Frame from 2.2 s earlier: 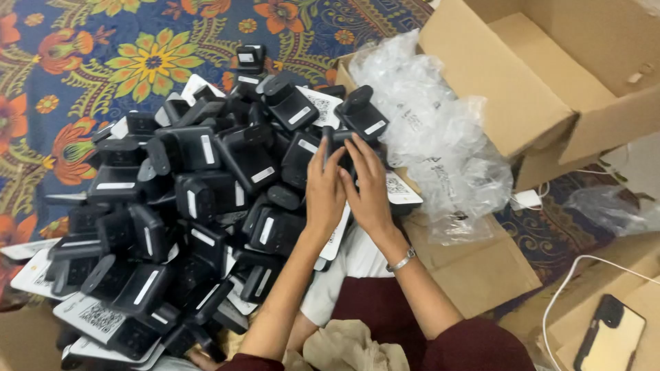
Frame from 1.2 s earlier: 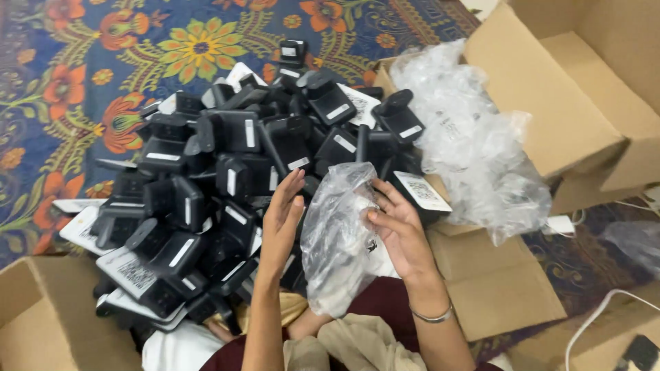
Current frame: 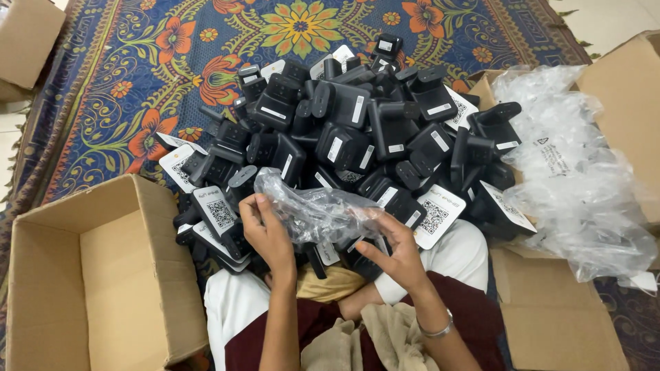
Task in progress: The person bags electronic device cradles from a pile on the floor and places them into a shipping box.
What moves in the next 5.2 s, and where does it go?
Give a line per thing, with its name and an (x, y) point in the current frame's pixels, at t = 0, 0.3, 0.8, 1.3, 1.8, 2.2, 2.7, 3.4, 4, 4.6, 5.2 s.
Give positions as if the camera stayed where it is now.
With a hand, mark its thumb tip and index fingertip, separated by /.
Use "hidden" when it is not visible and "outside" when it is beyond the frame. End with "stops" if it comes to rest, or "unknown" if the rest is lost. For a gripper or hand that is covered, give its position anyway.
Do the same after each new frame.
clear plastic bag: (315, 211) (326, 213) (334, 207) (336, 210) (336, 210) (318, 207) (332, 208) (341, 206) (344, 205) (344, 210) (336, 212)
black cradle with white QR plate: (397, 204) (397, 204) (397, 204) (397, 204) (397, 204) (397, 204) (397, 204) (397, 204) (383, 203) (402, 214) (413, 232)
left hand: (260, 197)/(269, 198) (261, 194)/(269, 200) (265, 195)/(273, 199) (264, 194)/(273, 199) (268, 192)/(254, 192) (376, 231)/(358, 201) (389, 226)/(369, 206) (375, 221)/(369, 204) (348, 219)/(357, 201) (338, 206)/(342, 192) (339, 215)/(350, 189)
right hand: (363, 243)/(357, 215) (392, 216)/(370, 214) (419, 210)/(404, 183) (415, 207)/(405, 179) (427, 221)/(409, 176) (414, 232)/(382, 187) (430, 236)/(390, 194) (435, 229)/(389, 200) (380, 235)/(401, 198) (395, 238)/(422, 207) (459, 209)/(427, 208)

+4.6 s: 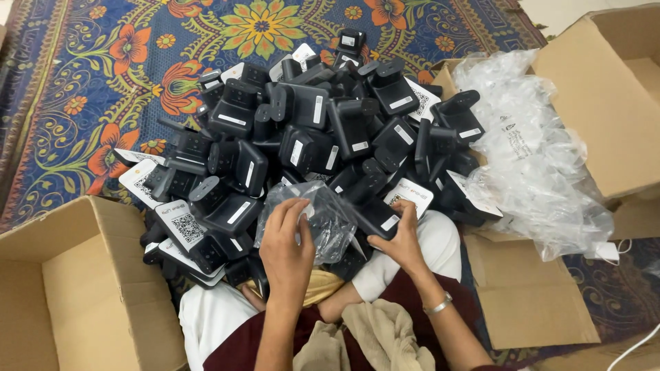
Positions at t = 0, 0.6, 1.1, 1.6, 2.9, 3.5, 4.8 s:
clear plastic bag: (309, 220) (301, 222) (279, 225) (306, 221) (314, 207) (309, 215) (303, 211)
black cradle with white QR plate: (375, 214) (383, 233) (355, 224) (341, 226) (314, 220) (308, 228) (304, 232)
left hand: (303, 216)/(306, 201) (305, 224)/(313, 197) (307, 232)/(310, 189) (353, 248)/(368, 201) (280, 204)/(298, 184) (279, 202)/(293, 188) (257, 197)/(251, 164)
right hand: (369, 239)/(393, 205) (426, 207)/(395, 208) (395, 215)/(377, 217) (377, 229)/(369, 220) (313, 205)/(317, 192) (303, 217)/(312, 201) (338, 183)/(343, 152)

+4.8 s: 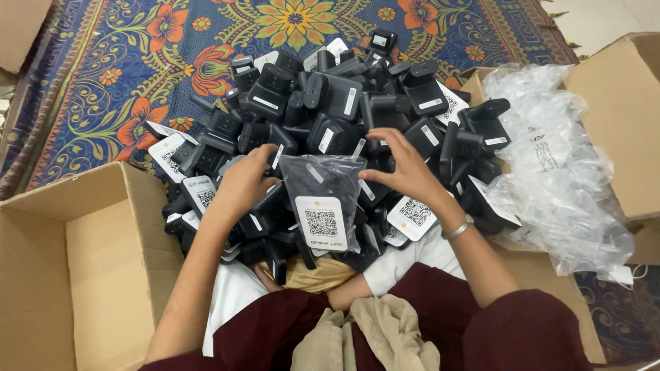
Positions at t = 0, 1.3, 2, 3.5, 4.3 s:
clear plastic bag: (322, 201) (333, 221) (341, 232) (72, 235) (80, 225)
black cradle with white QR plate: (321, 222) (335, 233) (341, 236) (78, 232) (82, 223)
open rectangular cardboard box: (91, 270) (91, 270) (91, 270) (14, 317) (15, 267)
left hand: (277, 183)/(275, 150) (322, 201)/(322, 196) (354, 215)/(337, 201) (123, 239)/(98, 236) (122, 227)/(99, 240)
right hand: (360, 177)/(367, 147) (330, 189)/(329, 179) (338, 186)/(330, 182) (172, 286)/(157, 276) (168, 275)/(157, 262)

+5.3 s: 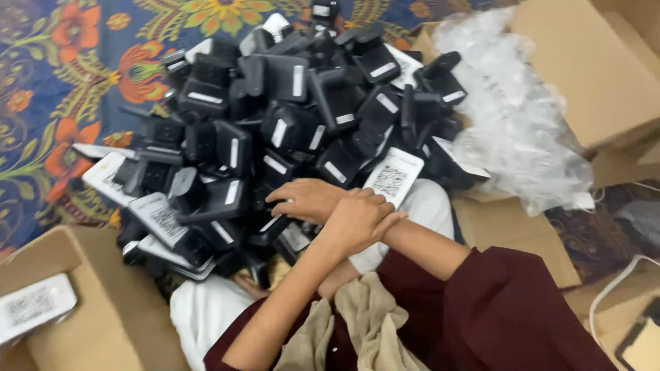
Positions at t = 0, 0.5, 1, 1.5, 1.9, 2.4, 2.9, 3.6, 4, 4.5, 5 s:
clear plastic bag: hidden (510, 148) (430, 190) (299, 196) (300, 203) (310, 211) (317, 190) (310, 177) (297, 197) (307, 185) (312, 191)
left hand: (401, 215)/(390, 213) (494, 178)/(497, 148) (406, 163)/(400, 128) (239, 189)/(240, 196) (233, 194)/(241, 197) (242, 191)/(260, 205) (251, 189)/(258, 187) (374, 205)/(334, 180) (353, 203)/(345, 191) (281, 192)/(289, 177) (303, 184)/(291, 172)
right hand: (293, 219)/(275, 215) (486, 161)/(481, 125) (435, 170)/(425, 168) (403, 162)/(382, 166) (367, 177)/(364, 177) (374, 190)/(363, 176) (389, 178)/(382, 148) (401, 190)/(361, 154) (403, 192)/(344, 174) (372, 173)/(361, 170) (325, 137)/(349, 98)

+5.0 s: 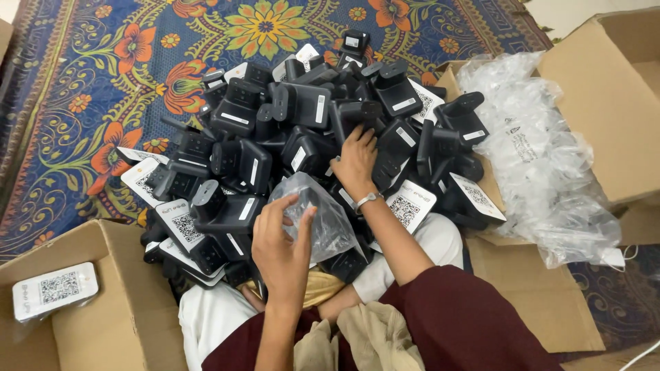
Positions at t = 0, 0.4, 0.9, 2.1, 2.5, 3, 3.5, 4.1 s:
black cradle with white QR plate: (356, 124) (379, 113) (421, 199) (320, 224) (320, 231) (317, 232) (308, 235) (318, 232)
left hand: (307, 209)/(296, 196) (301, 206)/(302, 184) (316, 212)/(320, 179) (364, 228)/(364, 184) (291, 209)/(308, 166) (283, 180)/(284, 178) (279, 187)/(270, 179) (282, 181)/(284, 166)
right hand: (337, 159)/(364, 124) (388, 123)/(399, 118) (444, 196)/(423, 208) (352, 203)/(354, 209) (321, 205)/(325, 193) (317, 200)/(316, 195) (350, 196)/(359, 185) (334, 188)/(323, 191)

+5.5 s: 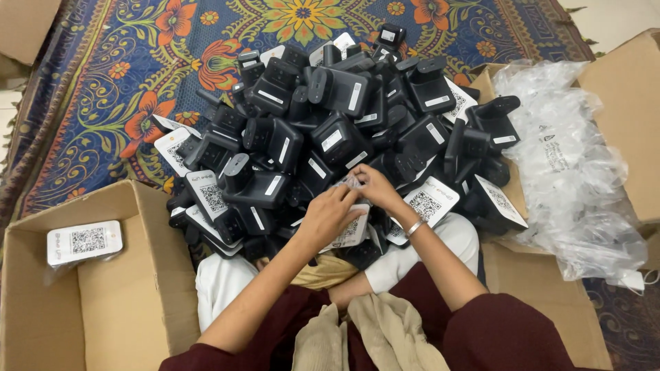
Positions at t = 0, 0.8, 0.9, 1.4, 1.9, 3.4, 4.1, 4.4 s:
clear plastic bag: (345, 216) (327, 210) (304, 205) (177, 220) (63, 266) (110, 215) (106, 227) hidden
black cradle with white QR plate: (345, 227) (330, 211) (308, 206) (184, 221) (69, 262) (112, 215) (106, 224) hidden
left hand: (364, 212)/(356, 194) (309, 185)/(304, 183) (284, 190)/(280, 186) (205, 250)/(184, 224) (122, 263)/(105, 260) (131, 220)/(126, 218) (278, 177)/(281, 167) (438, 178)/(440, 166)
right hand: (353, 189)/(349, 179) (359, 230)/(350, 241) (341, 230)/(329, 233) (217, 227)/(221, 184) (119, 244)/(103, 224) (155, 251)/(134, 242) (296, 214)/(290, 204) (457, 198)/(454, 189)

